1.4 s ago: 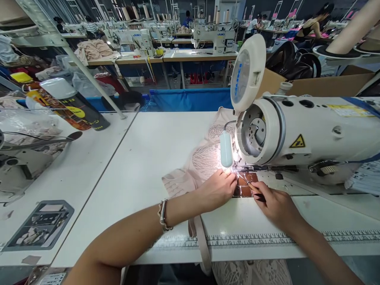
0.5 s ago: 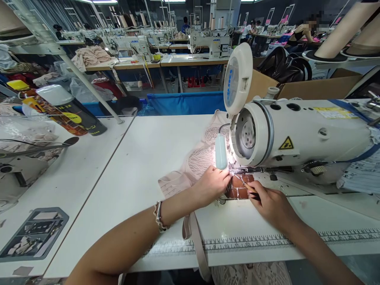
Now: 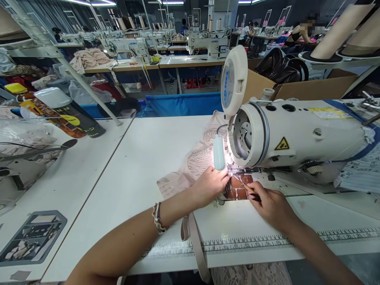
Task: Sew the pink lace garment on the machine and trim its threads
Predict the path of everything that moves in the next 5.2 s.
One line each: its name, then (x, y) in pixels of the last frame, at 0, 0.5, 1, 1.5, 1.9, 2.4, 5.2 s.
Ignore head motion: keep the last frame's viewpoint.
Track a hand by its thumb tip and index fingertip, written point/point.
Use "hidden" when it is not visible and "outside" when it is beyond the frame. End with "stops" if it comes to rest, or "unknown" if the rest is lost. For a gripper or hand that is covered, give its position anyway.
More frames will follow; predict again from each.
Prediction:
pink lace bra: (199, 163) (199, 163) (199, 163) (199, 163) (199, 163) (198, 162) (197, 153)
left hand: (220, 180)/(226, 181) (222, 180)/(225, 182) (220, 180)/(225, 181) (225, 180)/(227, 180) (225, 180)/(228, 180) (220, 177)/(227, 178) (206, 167)/(216, 173)

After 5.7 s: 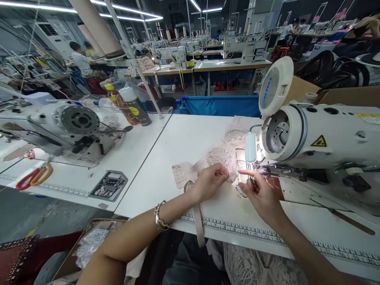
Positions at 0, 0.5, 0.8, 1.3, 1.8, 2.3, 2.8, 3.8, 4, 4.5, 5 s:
black thread snips: (254, 184) (251, 184) (249, 193) (256, 189) (256, 183) (255, 188) (252, 189) (252, 186) (251, 186) (241, 184) (241, 184)
left hand: (228, 174)/(227, 177) (233, 179)/(231, 183) (233, 180)/(232, 184) (233, 184)/(233, 187) (230, 180)/(228, 183) (230, 183)/(231, 186) (230, 182)/(229, 188) (232, 180)/(229, 184) stops
right hand: (241, 182)/(239, 178) (234, 181)/(236, 185) (237, 183)/(235, 182) (237, 182)/(237, 187) (236, 180)/(238, 187) (236, 183)/(237, 190) (236, 183)/(237, 190) (239, 181)/(240, 190) (238, 182)/(239, 191) (238, 182)/(237, 173) (238, 182)/(237, 173)

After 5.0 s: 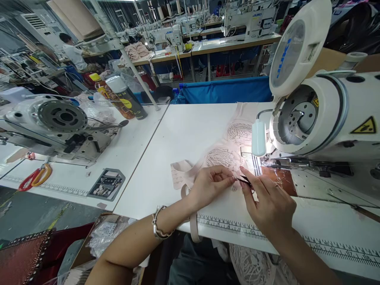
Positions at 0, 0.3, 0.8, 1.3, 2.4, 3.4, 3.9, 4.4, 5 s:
left hand: (238, 177)/(234, 182) (238, 178)/(235, 183) (238, 180)/(235, 185) (237, 180)/(235, 185) (238, 186)/(237, 192) (235, 182)/(233, 188) (236, 182)/(233, 188) (236, 182)/(234, 187) (237, 186)/(235, 193)
right hand: (243, 178)/(242, 168) (244, 180)/(241, 167) (244, 182)/(240, 175) (243, 182)/(239, 172) (247, 180)/(246, 175) (241, 180)/(241, 173) (242, 180)/(240, 171) (241, 180)/(239, 169) (251, 182)/(247, 173)

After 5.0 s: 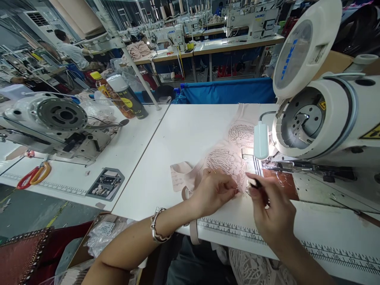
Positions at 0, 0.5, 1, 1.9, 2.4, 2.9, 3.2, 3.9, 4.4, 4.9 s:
black thread snips: (256, 184) (256, 193) (263, 193) (263, 190) (258, 194) (266, 192) (262, 191) (258, 192) (259, 193) (258, 190)
left hand: (238, 189)/(236, 196) (240, 191)/(238, 196) (242, 191)/(241, 196) (238, 188)/(236, 194) (246, 193)/(244, 197) (242, 188)/(242, 194) (241, 188)/(234, 183) (239, 190)/(233, 191) (238, 187)/(236, 193) (236, 189)/(236, 193)
right hand: (253, 185)/(248, 176) (244, 185)/(245, 190) (251, 182)/(250, 185) (245, 184)/(244, 187) (246, 184)/(247, 194) (253, 178)/(252, 189) (246, 183)/(239, 183) (241, 187)/(236, 185) (242, 185)/(240, 189) (241, 185)/(242, 191)

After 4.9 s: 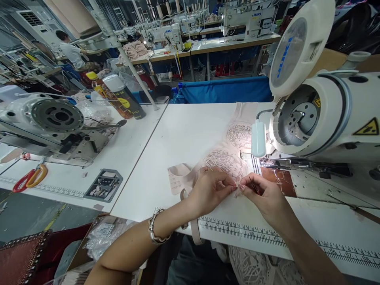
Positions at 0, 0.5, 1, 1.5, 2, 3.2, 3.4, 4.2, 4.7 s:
black thread snips: (256, 188) (253, 191) (262, 196) (260, 190) (267, 187) (262, 186) stops
left hand: (235, 188)/(234, 191) (235, 182)/(233, 190) (234, 181)/(233, 188) (222, 182)/(232, 180) (234, 179)/(234, 182) (240, 185)/(234, 187) (239, 184)/(234, 187) (238, 187)/(237, 192) (235, 181)/(230, 184)
right hand: (239, 184)/(240, 189) (238, 185)/(238, 194) (243, 185)/(242, 188) (241, 186)/(240, 188) (245, 179)/(246, 189) (241, 183)/(240, 188) (244, 181)/(241, 187) (240, 185)/(242, 190) (241, 184)/(242, 188)

